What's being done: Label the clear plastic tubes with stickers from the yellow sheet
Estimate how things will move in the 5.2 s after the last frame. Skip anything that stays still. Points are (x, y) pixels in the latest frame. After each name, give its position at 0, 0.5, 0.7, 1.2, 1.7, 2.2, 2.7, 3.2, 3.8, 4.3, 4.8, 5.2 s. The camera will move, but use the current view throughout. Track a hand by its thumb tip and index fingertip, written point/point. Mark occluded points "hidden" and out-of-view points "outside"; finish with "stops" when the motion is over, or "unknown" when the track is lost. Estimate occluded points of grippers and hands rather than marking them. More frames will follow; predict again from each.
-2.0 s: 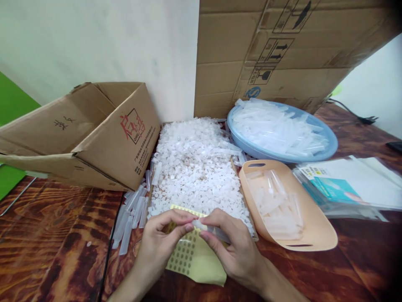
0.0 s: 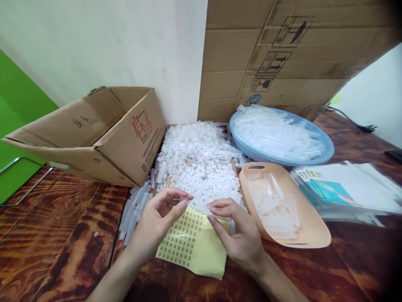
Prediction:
yellow sticker sheet: (193, 242) (193, 242) (193, 242) (193, 242) (193, 242) (193, 242) (200, 239) (201, 226) (201, 218) (201, 227) stops
clear plastic tube: (209, 211) (208, 216) (203, 218) (204, 215) (206, 218) (200, 218) (227, 207) (228, 212) (229, 217) (230, 216) stops
left hand: (185, 200)/(186, 198) (193, 220)/(192, 217) (193, 224)/(196, 214) (189, 220)/(190, 211) (190, 224)/(192, 218) (192, 218)/(190, 233) (201, 241)/(200, 205) (198, 232)/(201, 207) (194, 221)/(193, 220) (195, 223)/(194, 226) (191, 220)/(196, 212) (191, 218)/(196, 217)
right hand: (213, 216)/(212, 214) (208, 220)/(206, 218) (210, 213)/(204, 216) (207, 219)/(205, 213) (208, 220)/(202, 218) (210, 222)/(206, 219) (218, 206)/(218, 203) unknown

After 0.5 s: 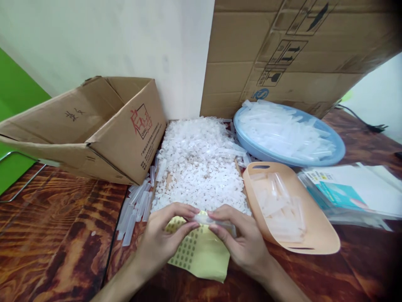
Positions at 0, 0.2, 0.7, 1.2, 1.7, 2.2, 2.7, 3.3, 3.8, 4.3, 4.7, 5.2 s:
yellow sticker sheet: (198, 249) (198, 249) (198, 249) (198, 249) (198, 249) (203, 243) (204, 230) (205, 223) (205, 232) stops
clear plastic tube: (212, 220) (206, 221) (208, 219) (210, 222) (203, 221) (233, 211) (234, 216) (234, 222) (236, 221) (235, 220) (233, 219) (231, 222)
left hand: (196, 223)/(195, 220) (196, 227)/(199, 218) (191, 223)/(193, 214) (192, 227)/(195, 222) (195, 221)/(193, 237) (203, 245)/(203, 206) (201, 235)/(205, 209) (197, 225)/(196, 223) (198, 227)/(197, 229) (194, 224)/(199, 216) (193, 222)/(199, 221) (190, 221)/(193, 221)
right hand: (212, 224)/(209, 222) (214, 217)/(207, 219) (211, 223)/(208, 216) (212, 224)/(206, 221) (214, 226)/(210, 223) (223, 210)/(223, 207) unknown

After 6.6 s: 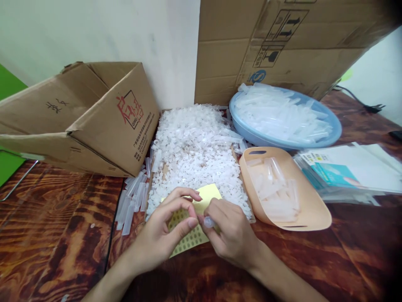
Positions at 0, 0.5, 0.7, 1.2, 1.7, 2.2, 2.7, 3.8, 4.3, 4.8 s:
clear plastic tube: (209, 221) (207, 224) (206, 224) (207, 224) (223, 228) hidden hidden hidden hidden hidden
clear plastic tube: hidden hidden hidden hidden hidden hidden hidden (217, 197) (211, 197) (204, 204)
left hand: (196, 216)/(196, 222) (202, 220)/(200, 225) (201, 219)/(201, 225) (202, 219)/(204, 216) (191, 213)/(196, 200) (187, 211)/(193, 202) (165, 188)/(170, 185) (170, 185)/(172, 189) (170, 185)/(173, 185) (185, 201)/(190, 205)
right hand: (204, 214)/(207, 226) (200, 219)/(200, 226) (202, 219)/(202, 228) (202, 221)/(199, 225) (215, 227)/(227, 240) (305, 178)/(306, 202) (278, 130)/(273, 131) (216, 198)/(222, 198) (210, 200)/(203, 194) (209, 206)/(199, 204)

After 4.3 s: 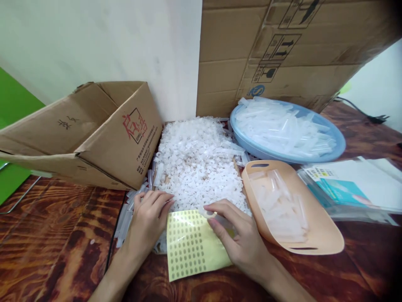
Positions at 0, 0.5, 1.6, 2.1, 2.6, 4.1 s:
clear plastic tube: (212, 216) (205, 223) (198, 223) (208, 227) (202, 234) (233, 218)
left hand: (171, 200)/(174, 200) (186, 219)/(191, 223) (185, 218)/(190, 223) (189, 223)/(194, 229) (191, 226)/(200, 237) (184, 183)/(186, 180)
right hand: (211, 218)/(204, 212) (210, 226)/(200, 223) (215, 230)/(195, 218) (215, 230)/(208, 229) (214, 237)/(209, 247) (221, 214)/(216, 210)

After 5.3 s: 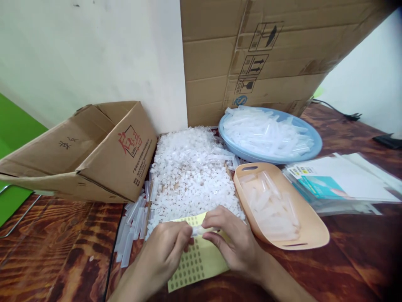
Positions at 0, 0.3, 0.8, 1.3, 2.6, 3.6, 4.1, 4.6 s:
yellow sticker sheet: (196, 254) (196, 254) (196, 254) (201, 249) (199, 244) (193, 248) (194, 249) (195, 239)
clear plastic tube: (202, 230) (206, 233) (207, 232) (234, 207) (229, 223) (227, 233) (226, 235) (229, 223)
left hand: (192, 229)/(191, 243) (196, 238)/(204, 234) (196, 232)/(198, 233) (196, 240)/(193, 218) (192, 235)/(198, 224) (190, 234)/(195, 234) (188, 232)/(193, 236) (184, 230)/(186, 235)
right hand: (207, 232)/(203, 230) (206, 220)/(207, 234) (204, 231)/(205, 235) (224, 209)/(224, 205) (204, 231)/(202, 232) (201, 234)/(204, 243) (200, 236)/(208, 247) (204, 224)/(201, 222)

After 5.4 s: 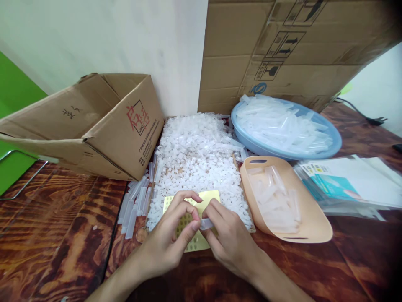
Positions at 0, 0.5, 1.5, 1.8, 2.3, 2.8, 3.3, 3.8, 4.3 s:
clear plastic tube: (207, 224) (207, 224) (221, 228) (233, 229) (228, 228) (278, 200) (278, 206) hidden hidden
left hand: (197, 221)/(198, 226) (197, 219)/(199, 225) (189, 208)/(193, 208) (188, 207)/(193, 207) (186, 205)/(192, 205) (185, 205)/(190, 203) (184, 206)/(190, 202) (179, 201)/(187, 199) (169, 190)/(174, 189)
right hand: (206, 221)/(204, 229) (205, 221)/(205, 229) (212, 226)/(223, 237) (224, 228)/(236, 241) (221, 231)/(226, 232) (267, 197)/(267, 193) (266, 203)/(262, 209) (285, 181)/(285, 180) unknown

